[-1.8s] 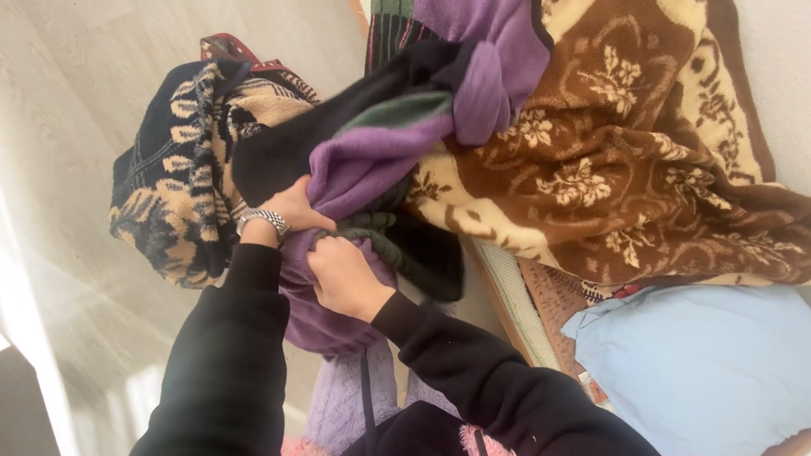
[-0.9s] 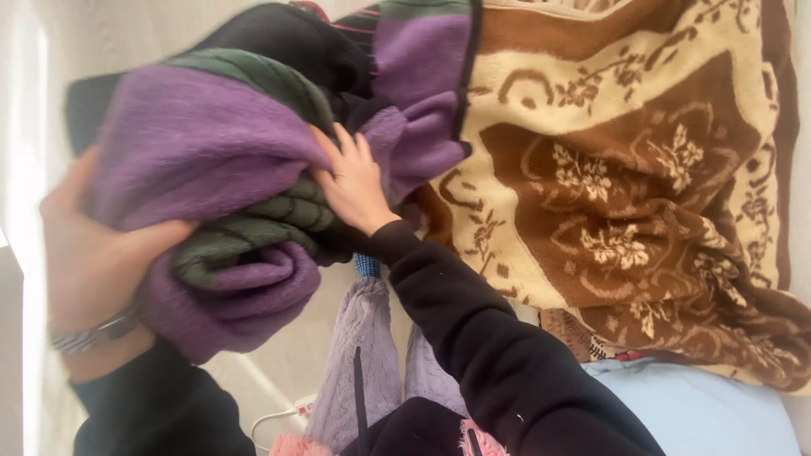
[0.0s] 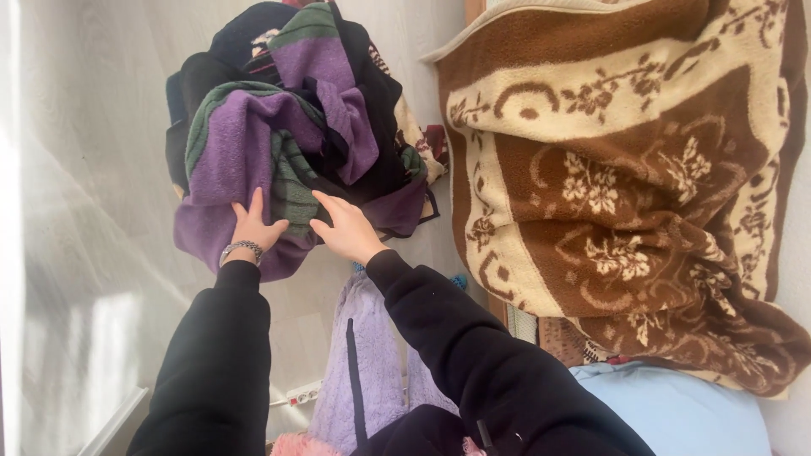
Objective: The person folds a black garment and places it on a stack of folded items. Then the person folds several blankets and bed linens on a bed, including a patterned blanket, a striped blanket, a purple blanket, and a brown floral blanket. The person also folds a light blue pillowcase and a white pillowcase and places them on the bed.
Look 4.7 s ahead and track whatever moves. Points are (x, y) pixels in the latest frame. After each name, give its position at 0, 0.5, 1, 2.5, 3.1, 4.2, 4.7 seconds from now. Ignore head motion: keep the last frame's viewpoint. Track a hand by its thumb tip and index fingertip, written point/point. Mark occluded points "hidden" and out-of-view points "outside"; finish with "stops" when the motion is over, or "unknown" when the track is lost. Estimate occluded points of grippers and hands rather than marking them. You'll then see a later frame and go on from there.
purple, green and black blanket: (291, 146) (286, 119) stops
brown and cream floral blanket: (621, 209) (621, 209) (621, 209) (625, 218) (627, 211) (570, 186) (572, 199)
left hand: (286, 224)/(258, 189) (408, 182)/(396, 143) (572, 254)/(575, 220) (752, 374)/(711, 341) (695, 369)/(704, 312) (666, 316)/(622, 278) (644, 341)/(642, 311)
right hand: (313, 219)/(314, 190) (428, 208)/(424, 196) (585, 272)/(592, 253) (685, 359)/(689, 353) (712, 392)/(699, 381) (604, 350)/(592, 337) (727, 364)/(661, 330)

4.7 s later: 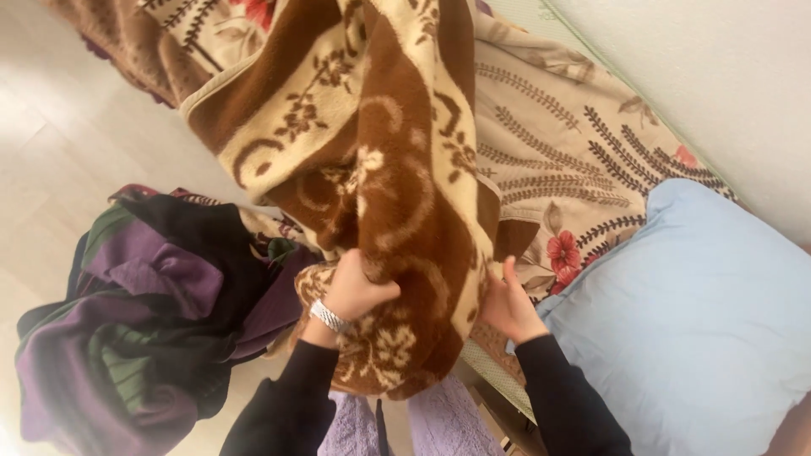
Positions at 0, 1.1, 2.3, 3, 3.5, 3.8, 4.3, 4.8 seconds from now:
brown and cream floral blanket: (374, 190) outside (265, 240) stops
light blue pillow: (691, 323) (691, 323) (691, 323) (691, 323) (691, 323) (691, 323) (676, 321) (667, 281)
left hand: (407, 291)/(398, 262) outside (128, 348)/(97, 327) (373, 305)/(376, 261) (567, 366)/(574, 332) (634, 394)/(641, 354) (686, 374)/(650, 341) (675, 347)/(666, 291)
right hand: (512, 249)/(466, 255) outside (100, 347)/(111, 337) (371, 294)/(369, 281) (577, 365)/(574, 348) (727, 423)/(744, 419) (721, 373)/(742, 386) (602, 348)/(599, 358)

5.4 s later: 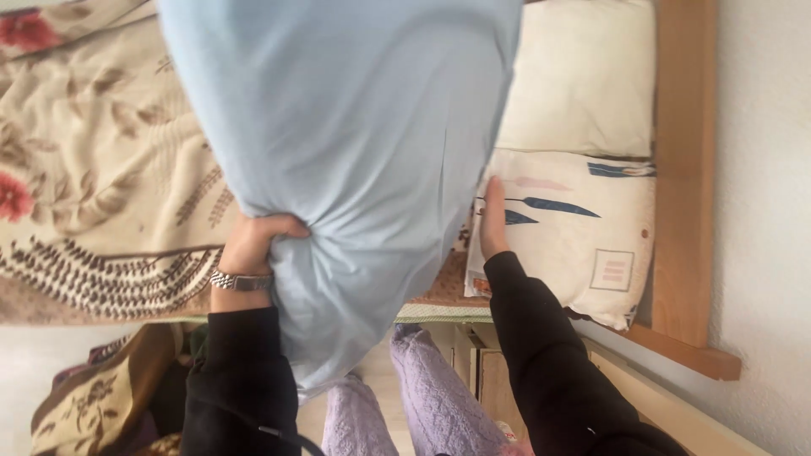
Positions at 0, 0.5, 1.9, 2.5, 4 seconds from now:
light blue pillow: (348, 152) (230, 278) outside outside outside
white cushion with blue leaf print: (564, 234) (564, 234) (564, 234) (564, 234) (545, 223)
left hand: (302, 235)/(283, 182) (203, 354)/(192, 347) outside (154, 426)/(151, 415) (534, 258)/(518, 238)
right hand: (496, 174)/(497, 181) (290, 288)/(306, 265) outside (179, 397)/(181, 394) (581, 262)/(608, 265)

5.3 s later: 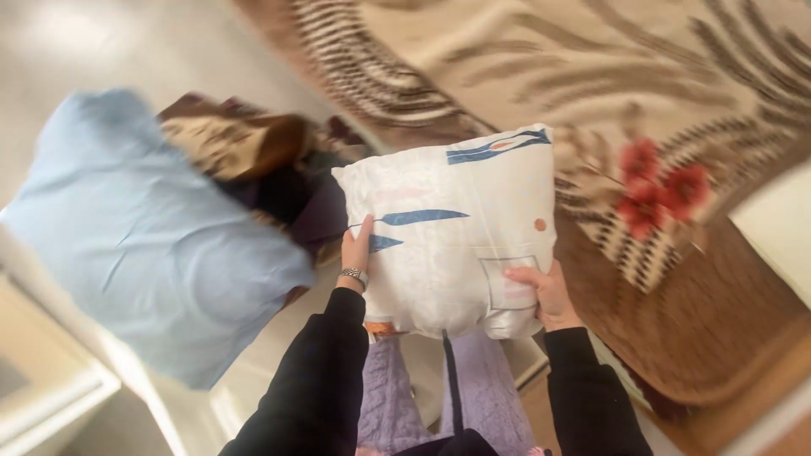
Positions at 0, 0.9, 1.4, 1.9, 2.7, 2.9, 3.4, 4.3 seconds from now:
white cushion with blue leaf print: (450, 234) (49, 238) (79, 219) (76, 199) stops
plain white cushion: (779, 228) (779, 228) (779, 228) (779, 228) (779, 228) (779, 228) (779, 228) (655, 254)
left hand: (375, 212)/(356, 226) (51, 283)/(28, 282) (109, 274)/(67, 266) (283, 246)/(268, 227) (595, 245)/(591, 216) (650, 260)/(646, 235) (702, 223)/(675, 211) (558, 242)/(543, 237)
right hand: (502, 274)/(517, 240) (94, 257)/(64, 216) (147, 257)/(123, 229) (277, 240)/(270, 216) (623, 256)/(635, 239) (684, 271)/(698, 254) (759, 285)/(768, 278) (766, 305)/(797, 328)

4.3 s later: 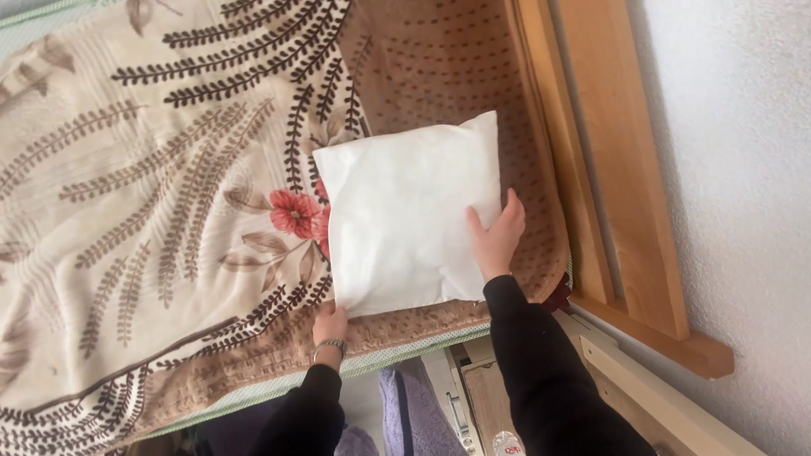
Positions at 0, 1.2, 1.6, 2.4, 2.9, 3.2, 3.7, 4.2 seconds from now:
plain white cushion: (412, 215) outside outside outside outside outside outside hidden
left hand: (344, 310)/(339, 309) outside outside outside outside outside outside (335, 388)/(302, 352)
right hand: (472, 208)/(512, 189) outside outside outside outside outside outside (347, 358)/(349, 344)

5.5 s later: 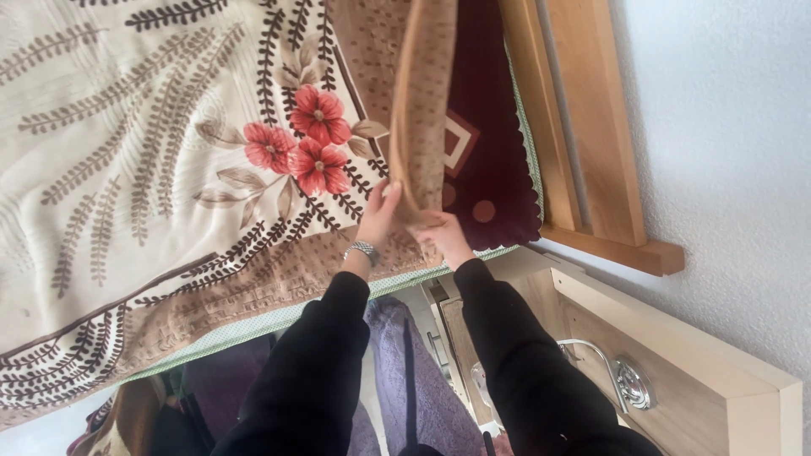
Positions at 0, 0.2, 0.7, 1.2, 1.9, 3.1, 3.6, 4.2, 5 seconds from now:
beige blanket with red flowers: (177, 177) (164, 182) (132, 205) (44, 238) (50, 261) outside outside outside outside
left hand: (404, 180)/(390, 179) (355, 179)/(326, 165) (191, 235)/(164, 213) outside (65, 324)/(36, 312) outside outside outside outside
right hand: (414, 241)/(417, 214) (381, 284)/(371, 257) (293, 272)/(308, 247) (229, 265)/(267, 234) (227, 229)/(270, 191) outside outside outside outside

